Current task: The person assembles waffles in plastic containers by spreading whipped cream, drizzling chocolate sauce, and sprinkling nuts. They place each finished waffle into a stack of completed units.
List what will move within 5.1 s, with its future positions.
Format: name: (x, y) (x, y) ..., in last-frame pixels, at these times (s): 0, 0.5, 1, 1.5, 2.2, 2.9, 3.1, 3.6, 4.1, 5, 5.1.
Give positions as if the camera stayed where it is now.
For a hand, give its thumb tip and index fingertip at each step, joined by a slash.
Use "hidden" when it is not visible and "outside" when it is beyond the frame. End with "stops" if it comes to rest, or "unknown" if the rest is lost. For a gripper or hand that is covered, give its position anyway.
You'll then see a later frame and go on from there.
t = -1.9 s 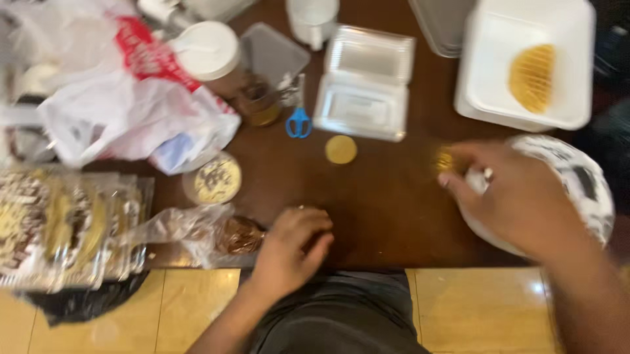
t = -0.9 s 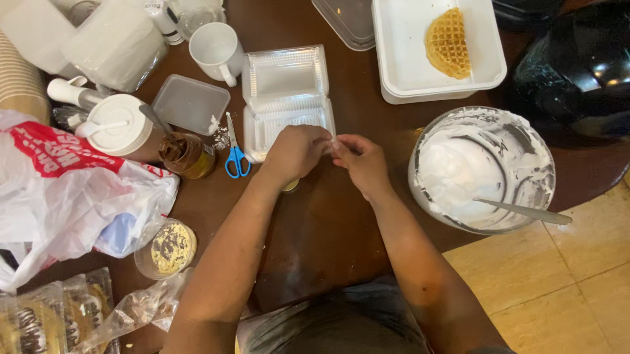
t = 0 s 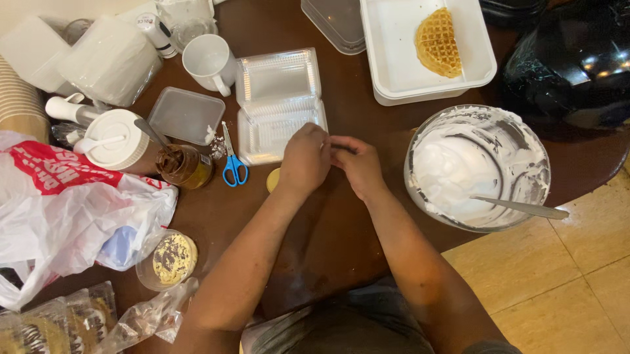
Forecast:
clear plastic clamshell container: hidden (270, 108) (261, 132) (295, 265) (326, 251) (315, 243) (310, 239) (308, 232) (300, 233) (293, 242) (293, 242)
half-round waffle: (438, 43) (438, 43) (438, 43) (438, 43) (438, 43) (441, 51) (431, 45) (401, 46) (302, 279) (307, 272) (307, 263)
left hand: (326, 144)/(325, 141) (300, 86)/(300, 77) (307, 145)/(310, 126) outside/(339, 348) (293, 255)/(303, 242) (285, 242)/(295, 237) (283, 241)/(293, 237) (278, 243)/(285, 239) (275, 240)/(281, 240) (194, 324)/(183, 309) (166, 337)/(160, 326)
right hand: (334, 149)/(327, 140) (322, 143)/(325, 132) (359, 143)/(345, 149) (335, 213)/(328, 200) (379, 191)/(375, 175) (422, 36)/(447, 38) (412, 34)/(440, 37) (385, 42)/(402, 43) (301, 289)/(289, 262) (324, 287)/(323, 258) (311, 302)/(308, 280)

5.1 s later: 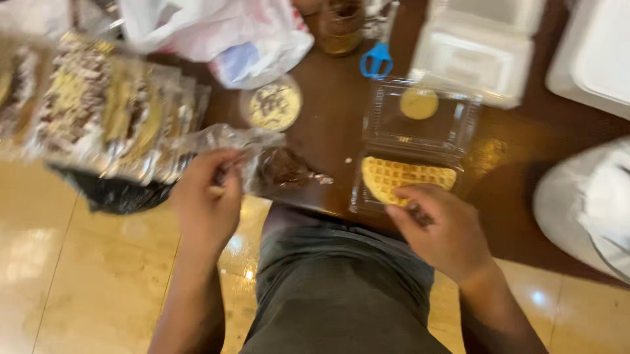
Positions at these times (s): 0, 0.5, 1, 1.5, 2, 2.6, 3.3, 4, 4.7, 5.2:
clear plastic clamshell container: (415, 152) (415, 152) (415, 152) (415, 152) (415, 152) (402, 147) (396, 133) (399, 137) (403, 136) (412, 146)
half-round waffle: (406, 181) (406, 181) (406, 181) (406, 181) (406, 181) (398, 178) (415, 161) (419, 158) (425, 162) (429, 172)
metal spoon: hidden outside outside outside (611, 233) (618, 220) (437, 202) (447, 195) (466, 190) outside
left hand: (240, 168)/(241, 155) (343, 143)/(332, 131) (349, 133)/(336, 132) (382, 129)/(371, 126) (356, 132)/(340, 129) (348, 149)/(349, 154) (357, 169)/(360, 168) (367, 170)/(369, 154) (376, 173)/(379, 152) (374, 177)/(376, 157)
right hand: (392, 209)/(401, 188) outside outside outside (629, 253)/(622, 264) outside/(611, 254) (449, 239)/(455, 232) (461, 238)/(467, 230) (479, 223)/(470, 223) outside

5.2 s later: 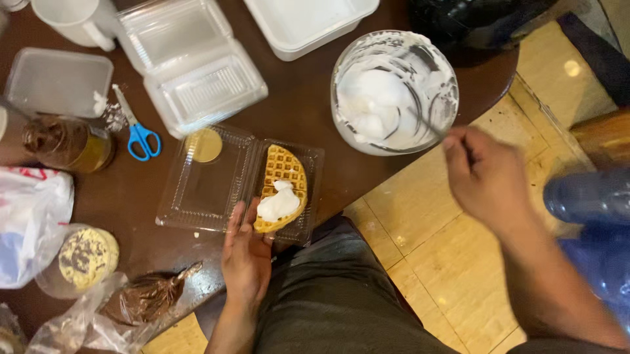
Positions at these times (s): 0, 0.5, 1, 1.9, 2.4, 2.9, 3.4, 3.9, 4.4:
clear plastic clamshell container: (244, 185) (241, 186) (234, 182) (220, 185) (218, 188) (195, 201) (200, 201) (195, 203) (192, 204)
half-round waffle: (282, 190) (281, 191) (273, 187) (257, 184) (255, 188) (238, 212) (240, 209) (235, 210) (234, 213)
metal spoon: (425, 123) (397, 136) (311, 186) (303, 213) (302, 176) (295, 178) (293, 180) (299, 226) (287, 190)
left hand: (245, 226)/(242, 203) (244, 229)/(239, 204) (241, 223)/(237, 200) (236, 220)/(229, 196) (235, 225)/(228, 198) (212, 247)/(210, 220) stops
right hand: (445, 145)/(443, 148) (419, 143)/(421, 151) (351, 198)/(352, 190) (332, 216)/(328, 208) (329, 179)/(326, 170) (330, 178)/(322, 182) (320, 185)/(317, 178) (333, 227)/(323, 219) (317, 191)/(312, 181)

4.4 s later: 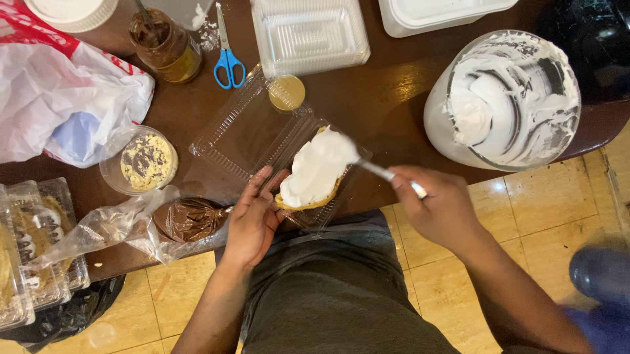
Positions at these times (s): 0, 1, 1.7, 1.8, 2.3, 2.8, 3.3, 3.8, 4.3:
clear plastic clamshell container: (281, 148) (285, 149) (289, 150) (292, 153) (277, 148) stops
metal spoon: (372, 167) (348, 197) (537, 125) (534, 142) (516, 166) stops
chocolate piping bag: (189, 219) (189, 219) (189, 219) (189, 219) (189, 219) (182, 226) (254, 191) (353, 155) (335, 155)
clear plastic cone sleeve: (113, 226) (113, 226) (113, 226) (113, 226) (113, 226) (124, 215) (166, 200) (219, 187) (192, 207)
left hand: (267, 193)/(271, 168) (271, 195)/(273, 167) (272, 194)/(275, 164) (273, 192)/(275, 166) (127, 239)/(123, 220) (141, 253)/(127, 212) (144, 251)/(111, 236) (165, 226)/(157, 212) (168, 231)/(164, 229)
right hand: (395, 179)/(392, 168) (374, 207)/(368, 197) (560, 162)/(560, 152) (561, 160)/(564, 147) (387, 235)/(393, 207) (206, 233)/(209, 224) (290, 188)/(258, 192) (429, 110)/(380, 133) (385, 103)/(353, 135)

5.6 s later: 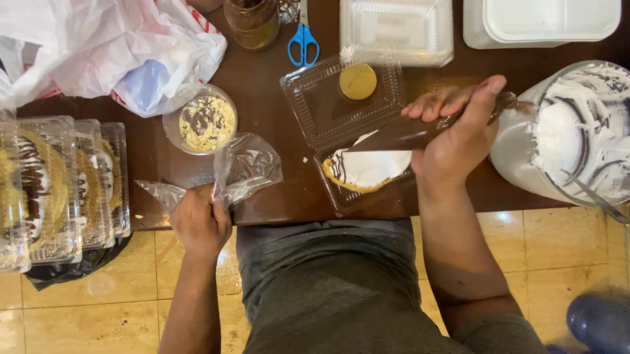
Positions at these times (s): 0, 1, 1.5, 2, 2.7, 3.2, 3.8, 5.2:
chocolate piping bag: (418, 129) (424, 141) (433, 151) (429, 145) (437, 151) (435, 137) (446, 129) (455, 129)
right hand: (504, 91)/(457, 116) (504, 98)/(460, 126) (514, 99)/(467, 131) (510, 95)/(465, 129) (515, 92)/(469, 126) (520, 91)/(473, 123) (526, 79)/(478, 112) (539, 74)/(493, 108)

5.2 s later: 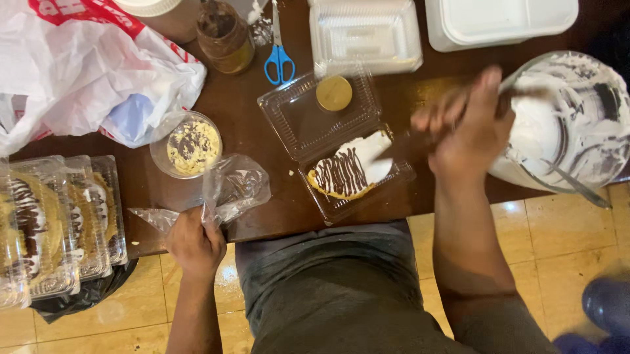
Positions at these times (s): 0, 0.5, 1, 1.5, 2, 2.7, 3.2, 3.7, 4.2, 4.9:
chocolate piping bag: (428, 133) (433, 112) (447, 134) (454, 130) (460, 108) (463, 104) (477, 114) (452, 112) (395, 116) (370, 146)
clear plastic cone sleeve: (215, 197) (214, 199) (215, 199) (217, 198) (218, 200) (217, 200) (219, 201) (216, 199) (216, 199) (231, 203)
left hand: (210, 213)/(205, 206) (210, 213)/(206, 209) (208, 212)/(204, 209) (210, 215)/(208, 208) (213, 215)/(209, 211) (212, 215)/(209, 212) (213, 218)/(208, 211) (211, 216)/(207, 214) (210, 218)/(206, 213) (215, 225)/(210, 213)
right hand: (497, 75)/(459, 110) (510, 59)/(465, 98) (520, 71)/(477, 110) (534, 72)/(489, 111) (556, 67)/(502, 102) (549, 55)/(497, 98) (549, 50)/(501, 94) (512, 60)/(470, 109) (431, 72)/(401, 120) (445, 88)/(403, 123)

